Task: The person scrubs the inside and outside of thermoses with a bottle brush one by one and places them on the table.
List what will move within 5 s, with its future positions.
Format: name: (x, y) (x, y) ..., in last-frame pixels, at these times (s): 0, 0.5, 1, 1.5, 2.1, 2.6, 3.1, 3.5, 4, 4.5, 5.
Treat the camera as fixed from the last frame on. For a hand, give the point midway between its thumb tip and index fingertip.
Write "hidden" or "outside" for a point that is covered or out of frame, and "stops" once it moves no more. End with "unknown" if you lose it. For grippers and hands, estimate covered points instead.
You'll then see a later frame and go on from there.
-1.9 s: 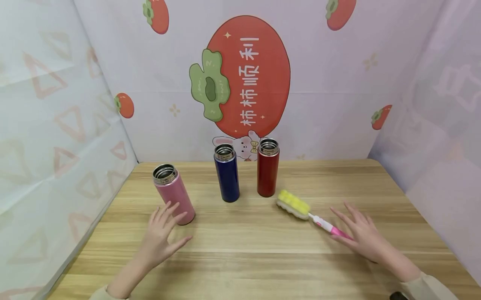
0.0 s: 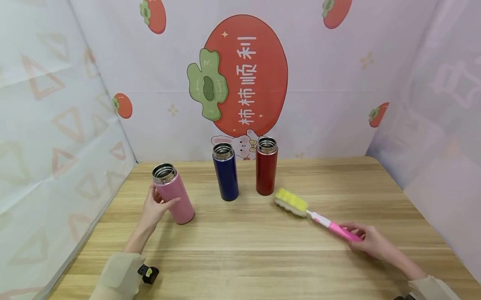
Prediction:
pink thermos: (174, 195) (180, 198) (196, 203) (216, 208) (235, 209) (248, 212) (253, 212) stops
pink-handled bottle brush with yellow sponge: (323, 221) (322, 213) (319, 208) (314, 204) (310, 191) (298, 181) (293, 178) (303, 165) (319, 145) (326, 128) (309, 131)
left hand: (168, 188) (175, 193) (192, 199) (214, 204) (233, 204) (247, 207) (252, 206) stops
right hand: (347, 238) (353, 229) (354, 212) (345, 206) (338, 185) (324, 168) (313, 162) (332, 145) (356, 122) (368, 104) (346, 99)

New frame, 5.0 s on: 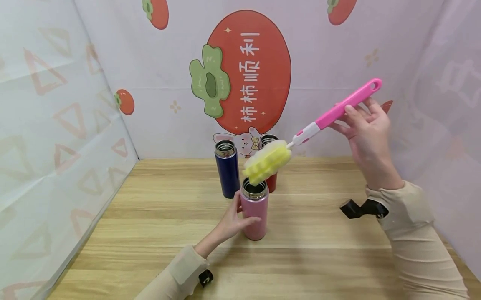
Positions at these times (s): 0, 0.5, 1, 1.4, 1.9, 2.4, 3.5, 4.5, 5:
pink thermos: (255, 209) (255, 209) (255, 210) (255, 210) (254, 210) (255, 210) (255, 211) (245, 214) (240, 218)
pink-handled bottle brush with yellow sponge: (313, 129) (290, 124) (263, 123) (256, 133) (255, 146) (256, 157) (258, 184) (265, 201) (270, 201)
left hand: (254, 203) (254, 204) (254, 203) (254, 203) (254, 203) (254, 203) (254, 204) (250, 215) (245, 219)
right hand: (351, 97) (316, 75) (268, 76) (254, 90) (255, 111) (258, 127) (259, 162) (281, 185) (298, 187)

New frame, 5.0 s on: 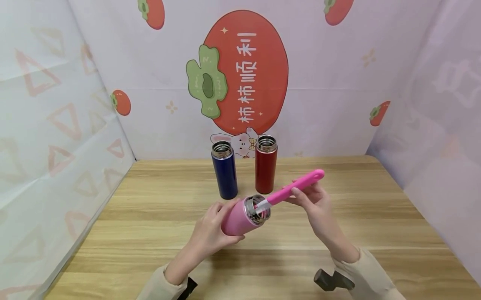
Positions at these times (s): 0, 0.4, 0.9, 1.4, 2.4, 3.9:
pink thermos: (237, 220) (232, 223) (224, 224) (223, 224) (231, 223) (229, 225)
pink-handled bottle brush with yellow sponge: (267, 203) (281, 200) (293, 196) (289, 198) (261, 210) (291, 197)
left hand: (242, 221) (238, 224) (232, 225) (232, 225) (241, 223) (238, 225)
right hand: (295, 188) (315, 183) (330, 179) (325, 182) (290, 202) (329, 177)

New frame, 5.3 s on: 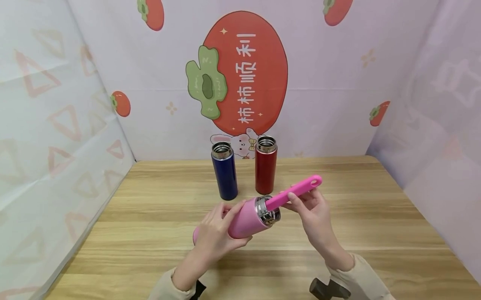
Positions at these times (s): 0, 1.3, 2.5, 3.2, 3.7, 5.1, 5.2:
pink thermos: (238, 222) (231, 226) (222, 228) (219, 226) (213, 226) (220, 226) (219, 225)
pink-handled bottle brush with yellow sponge: (268, 205) (280, 203) (301, 195) (311, 189) (332, 180) (306, 170) (305, 172)
left hand: (248, 222) (240, 227) (230, 229) (228, 227) (222, 226) (229, 225) (228, 225)
right hand: (293, 193) (313, 184) (337, 177) (351, 171) (377, 164) (346, 152) (346, 153)

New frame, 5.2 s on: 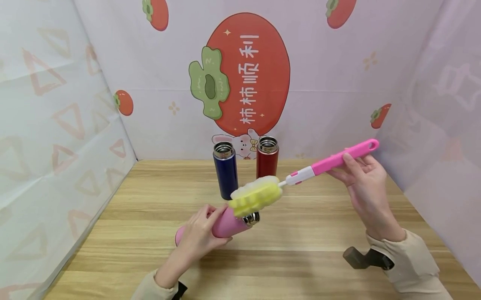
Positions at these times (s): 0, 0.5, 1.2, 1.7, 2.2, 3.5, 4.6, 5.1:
pink thermos: (220, 224) (217, 221) (218, 221) (220, 225) (224, 225) (235, 228) (234, 213) (234, 212)
pink-handled bottle brush with yellow sponge: (307, 172) (309, 183) (314, 186) (317, 175) (322, 177) (306, 164) (292, 187) (288, 202)
left hand: (229, 224) (228, 221) (226, 221) (229, 226) (231, 222) (227, 201) (218, 187) (219, 185)
right hand: (347, 154) (348, 159) (350, 162) (354, 157) (358, 156) (341, 147) (319, 163) (311, 172)

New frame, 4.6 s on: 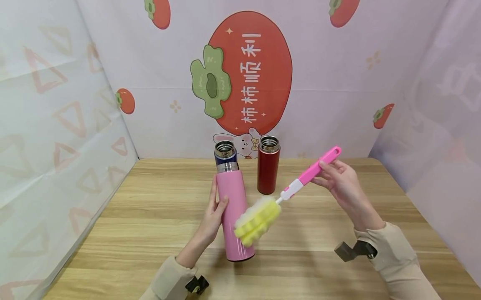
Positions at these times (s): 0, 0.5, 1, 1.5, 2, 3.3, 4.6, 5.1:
pink thermos: (235, 212) (235, 212) (237, 219) (236, 225) (235, 227) (240, 222) (238, 214) (238, 214)
pink-handled bottle brush with yellow sponge: (294, 187) (290, 202) (293, 188) (296, 171) (303, 161) (307, 161) (293, 197) (292, 197)
left hand: (220, 187) (220, 185) (223, 190) (225, 195) (226, 196) (230, 200) (225, 191) (226, 192)
right hand: (321, 163) (313, 172) (320, 163) (329, 152) (338, 147) (343, 145) (318, 169) (317, 169)

